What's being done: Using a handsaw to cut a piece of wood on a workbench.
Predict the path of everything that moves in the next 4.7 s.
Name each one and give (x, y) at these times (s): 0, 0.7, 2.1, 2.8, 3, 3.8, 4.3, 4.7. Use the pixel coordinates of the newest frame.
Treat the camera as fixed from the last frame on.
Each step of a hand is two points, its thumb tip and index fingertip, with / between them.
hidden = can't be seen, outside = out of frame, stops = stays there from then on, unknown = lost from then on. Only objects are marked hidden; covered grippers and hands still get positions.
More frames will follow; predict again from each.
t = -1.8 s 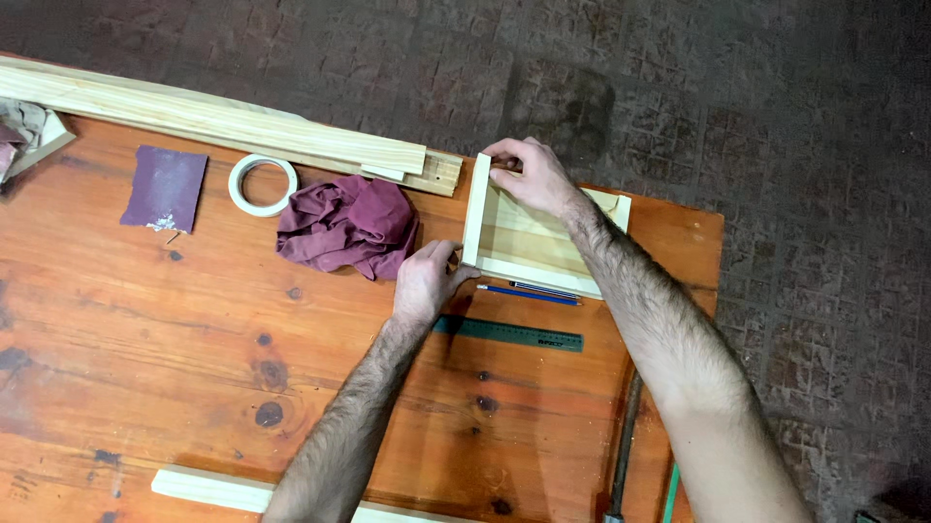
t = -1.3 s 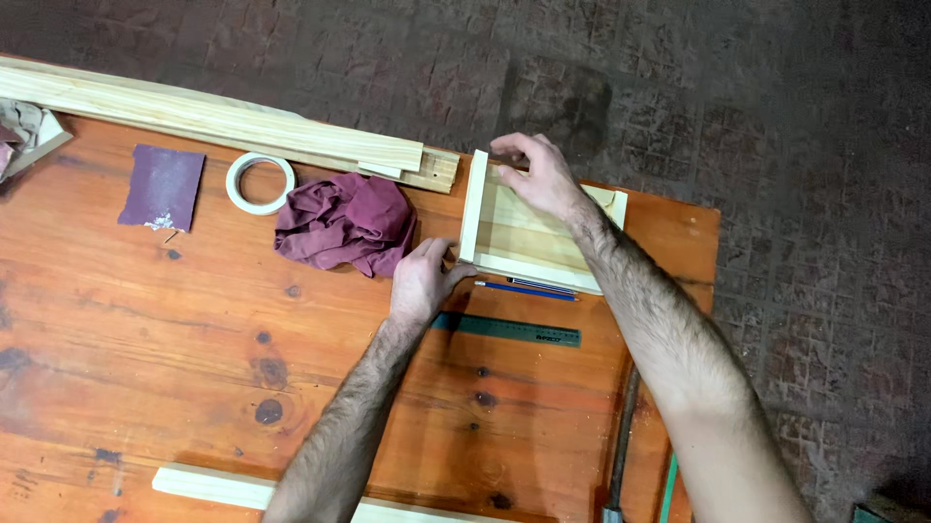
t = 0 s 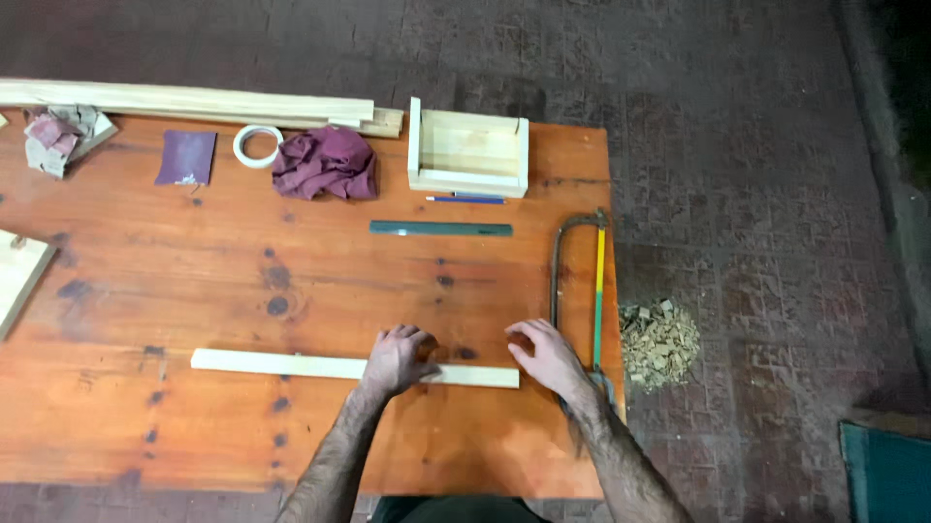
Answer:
long pale wooden strip: (355, 369) (383, 393) (508, 433) (458, 435) (415, 414) (393, 401) (395, 356) (440, 332)
hacksaw with yellow-green blade: (579, 302) (579, 302) (579, 302) (579, 302) (579, 302) (582, 310) (606, 322) (628, 331)
left hand: (437, 369)/(432, 347) (431, 393)/(429, 385) (411, 409)/(402, 386) (481, 417)/(479, 397) (446, 407)/(444, 391) (417, 391)/(411, 372) (426, 352)/(422, 335) (467, 337)/(464, 322)
right hand: (511, 347)/(507, 332) (509, 400)/(509, 376) (579, 425)/(585, 402) (561, 422)/(576, 416) (562, 421)/(572, 406) (553, 396)/(567, 389) (578, 386)/(597, 410) (635, 400)/(634, 437)

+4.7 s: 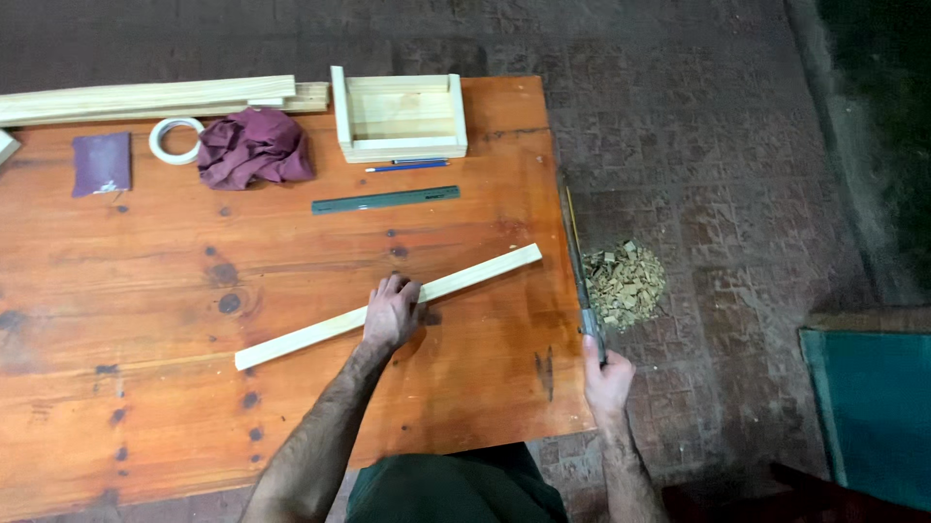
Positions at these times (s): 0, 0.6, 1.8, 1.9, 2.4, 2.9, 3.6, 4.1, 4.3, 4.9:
long pale wooden strip: (391, 305) (498, 290) (528, 289) (530, 288) (529, 289) (529, 290) (527, 290) stops
hacksaw with yellow-green blade: (579, 276) (655, 282) (629, 256) (630, 256) (632, 258) (630, 257) (632, 263) (638, 295) (655, 294) (636, 237)
left hand: (424, 306)/(419, 293) (529, 299)/(529, 279) (584, 290)/(578, 274) (591, 287)/(581, 273) (596, 289)/(578, 273) (594, 290)/(579, 273) (592, 290)/(576, 273) (593, 289)/(576, 273) (595, 291)/(580, 273) (582, 289)/(576, 272)
right hand: (588, 339)/(592, 373) (666, 360)/(646, 394) (635, 332)/(619, 361) (637, 332)/(620, 360) (638, 331)/(623, 362) (636, 331)/(623, 363) (636, 340)/(627, 375) (647, 379)/(637, 411) (671, 382)/(653, 411) (643, 313)/(624, 342)

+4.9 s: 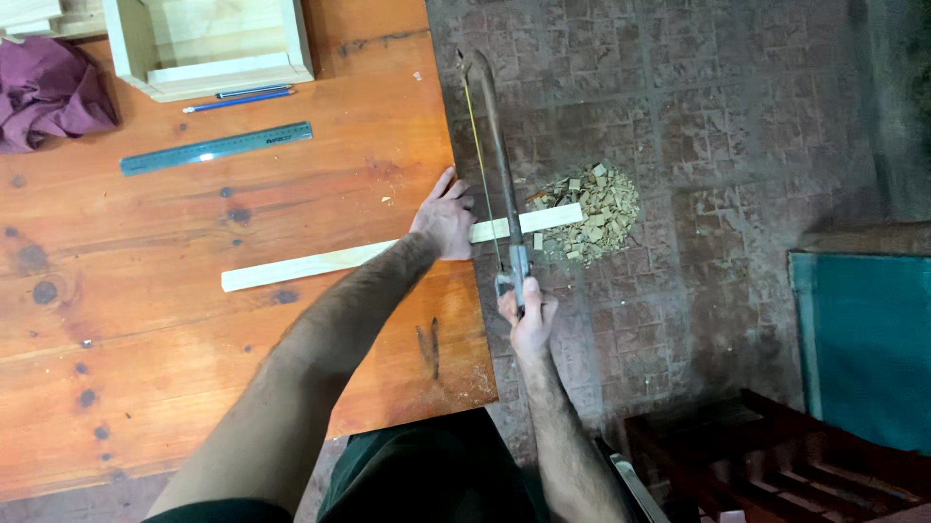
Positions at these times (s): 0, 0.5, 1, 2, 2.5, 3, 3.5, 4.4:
hacksaw with yellow-green blade: (498, 186) (485, 174) (485, 182) (495, 215) (498, 242) (488, 206) (493, 210) (496, 252)
left hand: (479, 244)/(473, 224) (474, 236)/(469, 230) (473, 229)/(467, 230) (486, 243)/(471, 227) (485, 247)/(468, 227) (482, 247)/(465, 226) (477, 240)/(459, 224) (486, 253)/(459, 239)
right hand: (535, 277)/(513, 313) (521, 266)/(501, 300) (525, 273)/(507, 307) (528, 301)/(538, 317) (532, 330)/(518, 374) (519, 290)/(513, 331) (526, 293)/(513, 336) (517, 355)/(524, 383)

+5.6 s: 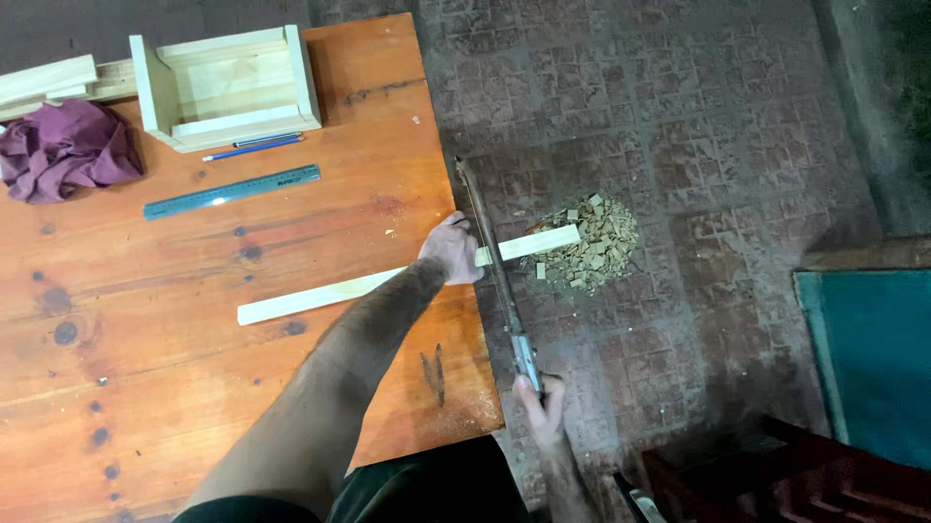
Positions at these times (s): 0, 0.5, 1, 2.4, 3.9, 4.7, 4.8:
hacksaw with yellow-green blade: (496, 276) (482, 213) (485, 231) (482, 214) (490, 258) (494, 276) (494, 270)
right hand: (521, 378)/(522, 405) (496, 297)/(498, 327) (504, 317)/(505, 345) (500, 297)/(501, 325) (510, 358)/(507, 382) (513, 377)/(512, 402) (515, 368)/(522, 396)

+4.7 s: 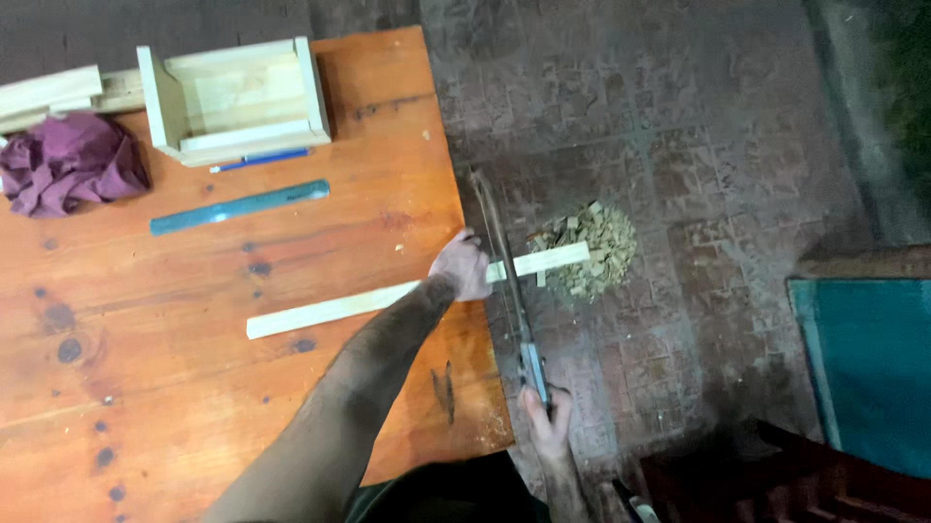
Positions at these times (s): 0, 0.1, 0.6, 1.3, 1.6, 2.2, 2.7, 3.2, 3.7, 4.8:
hacksaw with yellow-green blade: (508, 289) (508, 283) (504, 279) (506, 279) (494, 235) (497, 239) (505, 280) stops
right hand: (528, 390)/(527, 415) (530, 382)/(536, 409) (517, 374)/(523, 386) (521, 373)/(517, 393) (512, 317)/(500, 332) (514, 327)/(501, 331) (529, 375)/(532, 386) (524, 394)/(527, 408) (519, 379)/(517, 399) (525, 392)/(529, 388)

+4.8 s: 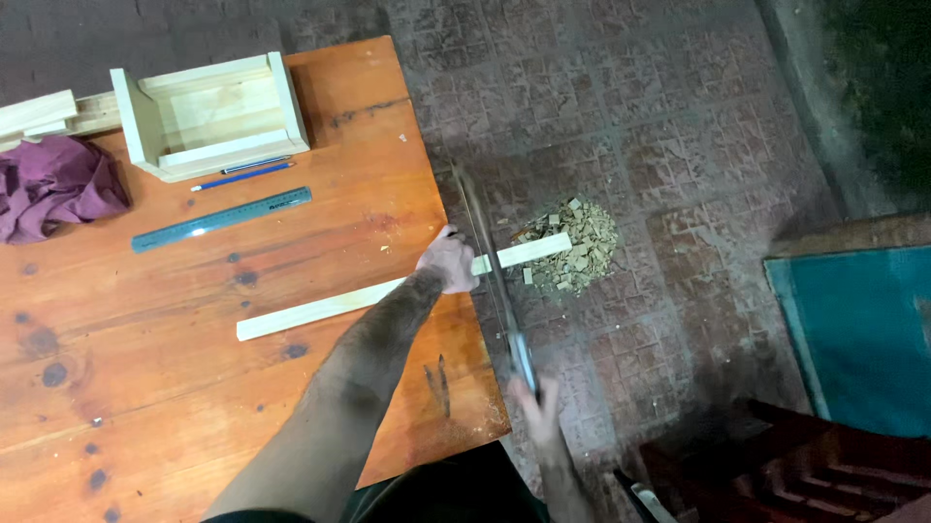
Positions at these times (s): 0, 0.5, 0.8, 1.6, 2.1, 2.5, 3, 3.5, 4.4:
long pale wooden strip: (406, 288) (404, 287) (406, 294) (402, 285) (401, 282) (401, 287) (401, 287) (401, 285) (418, 324)
hacksaw with yellow-green blade: (493, 279) (491, 268) (495, 284) (490, 266) (493, 276) (492, 271) (495, 283) (489, 259) (511, 322)
left hand: (480, 280)/(457, 273) (476, 281)/(459, 267) (477, 285)/(461, 270) (476, 273)/(460, 263) (471, 273)/(460, 260) (473, 276)/(461, 266) (469, 274)/(456, 267) (468, 273)/(453, 265) (486, 312)/(472, 305)
right hand: (517, 384)/(521, 381) (510, 364)/(508, 382) (525, 379)/(534, 406) (507, 352)/(507, 382) (515, 365)/(517, 389) (512, 366)/(509, 378) (521, 375)/(531, 407) (512, 349)/(517, 361) (558, 426)/(561, 434)

